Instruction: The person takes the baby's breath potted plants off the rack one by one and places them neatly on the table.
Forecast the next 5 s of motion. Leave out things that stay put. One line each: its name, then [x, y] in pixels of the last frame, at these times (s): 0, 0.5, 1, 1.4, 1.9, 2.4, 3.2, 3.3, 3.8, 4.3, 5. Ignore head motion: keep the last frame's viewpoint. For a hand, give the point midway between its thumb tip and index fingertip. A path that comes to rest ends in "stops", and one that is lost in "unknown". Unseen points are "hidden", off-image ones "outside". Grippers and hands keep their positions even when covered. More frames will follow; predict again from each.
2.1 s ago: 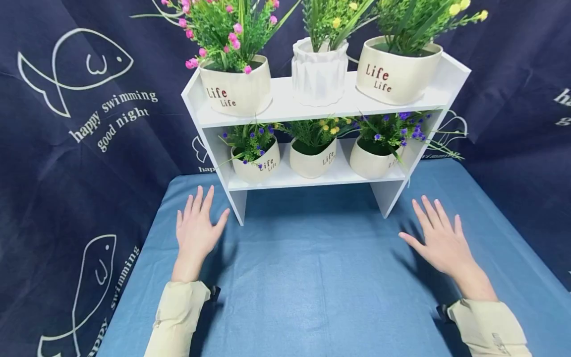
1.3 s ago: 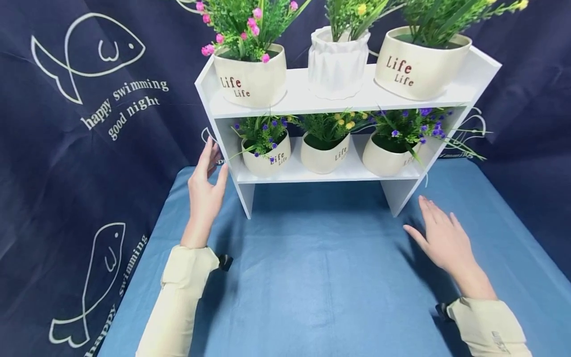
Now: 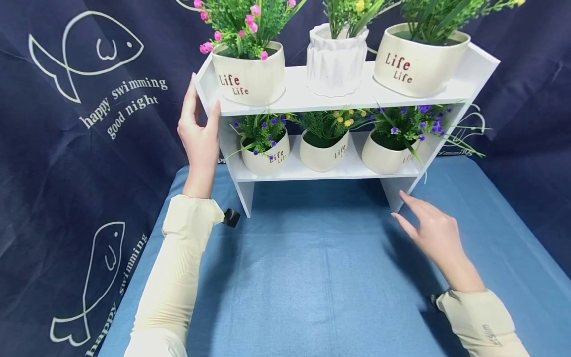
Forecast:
cream pot with pink flowers: [249, 66] [249, 66] [249, 66] [249, 66] [249, 66] [249, 67] [249, 67] [249, 68] [254, 72] [260, 80] [274, 103]
right hand: [403, 203] [372, 179] [325, 124] [297, 88] [280, 63] [272, 55] [267, 56] [267, 56] [271, 62] [273, 74] [294, 100]

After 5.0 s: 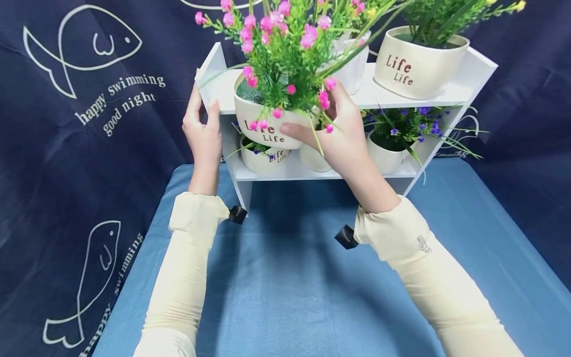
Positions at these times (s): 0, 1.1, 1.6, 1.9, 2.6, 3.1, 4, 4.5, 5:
cream pot with pink flowers: [277, 102] [287, 178] [283, 195] [281, 202] [273, 213] [269, 219] [263, 226] [262, 229] [261, 231]
right hand: [298, 100] [307, 187] [301, 201] [299, 206] [291, 218] [288, 222] [277, 226] stops

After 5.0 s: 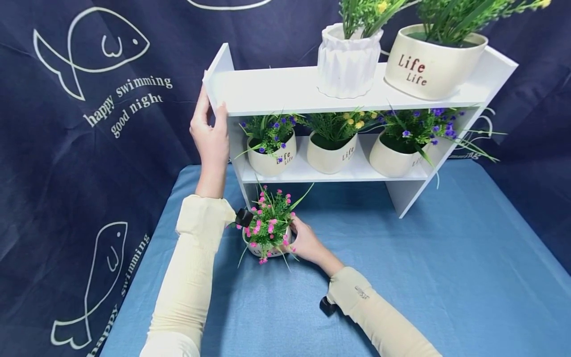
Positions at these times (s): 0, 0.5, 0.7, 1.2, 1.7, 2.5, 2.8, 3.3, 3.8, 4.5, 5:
right hand: [283, 232] [284, 234] [285, 235] [297, 224] [304, 215] [315, 198] [318, 188] [323, 168] [334, 133] [356, 81] [379, 55]

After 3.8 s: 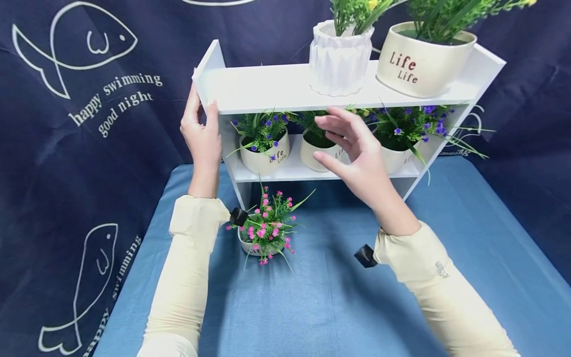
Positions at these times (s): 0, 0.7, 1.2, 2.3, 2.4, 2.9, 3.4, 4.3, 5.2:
white ribbed pot with yellow flowers: [340, 54] [340, 54] [340, 54] [341, 54] [341, 54] [341, 55] [339, 61] [340, 63] [343, 71]
right hand: [327, 131] [348, 78] [370, 53] [354, 31] [353, 32] [354, 26] [352, 33] [347, 41] [354, 54]

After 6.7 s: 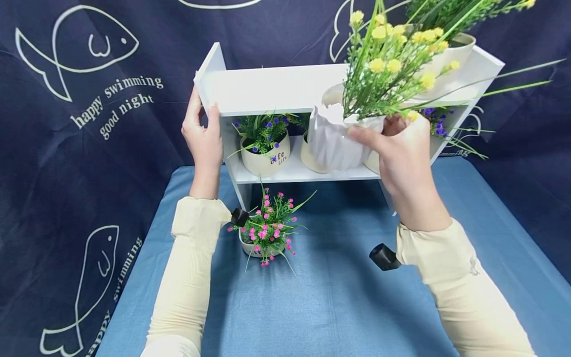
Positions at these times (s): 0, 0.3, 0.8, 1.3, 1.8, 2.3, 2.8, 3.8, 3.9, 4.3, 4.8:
white ribbed pot with yellow flowers: [346, 122] [343, 131] [339, 145] [335, 159] [332, 170] [329, 180] [322, 192] [321, 205] [321, 206] [320, 210] [318, 216]
right hand: [369, 103] [362, 118] [354, 140] [350, 153] [345, 168] [342, 177] [335, 191] [331, 205] [332, 206] [331, 211] [329, 216]

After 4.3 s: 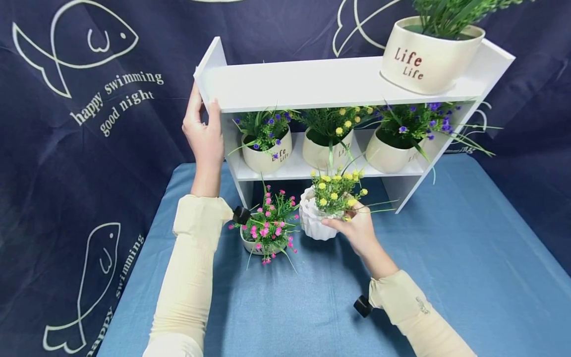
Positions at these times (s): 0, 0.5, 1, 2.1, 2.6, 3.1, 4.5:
white ribbed pot with yellow flowers: [322, 208] [320, 214] [319, 219] [312, 227] [310, 229] [312, 229] [307, 228]
right hand: [333, 209] [332, 215] [329, 219] [319, 225] stops

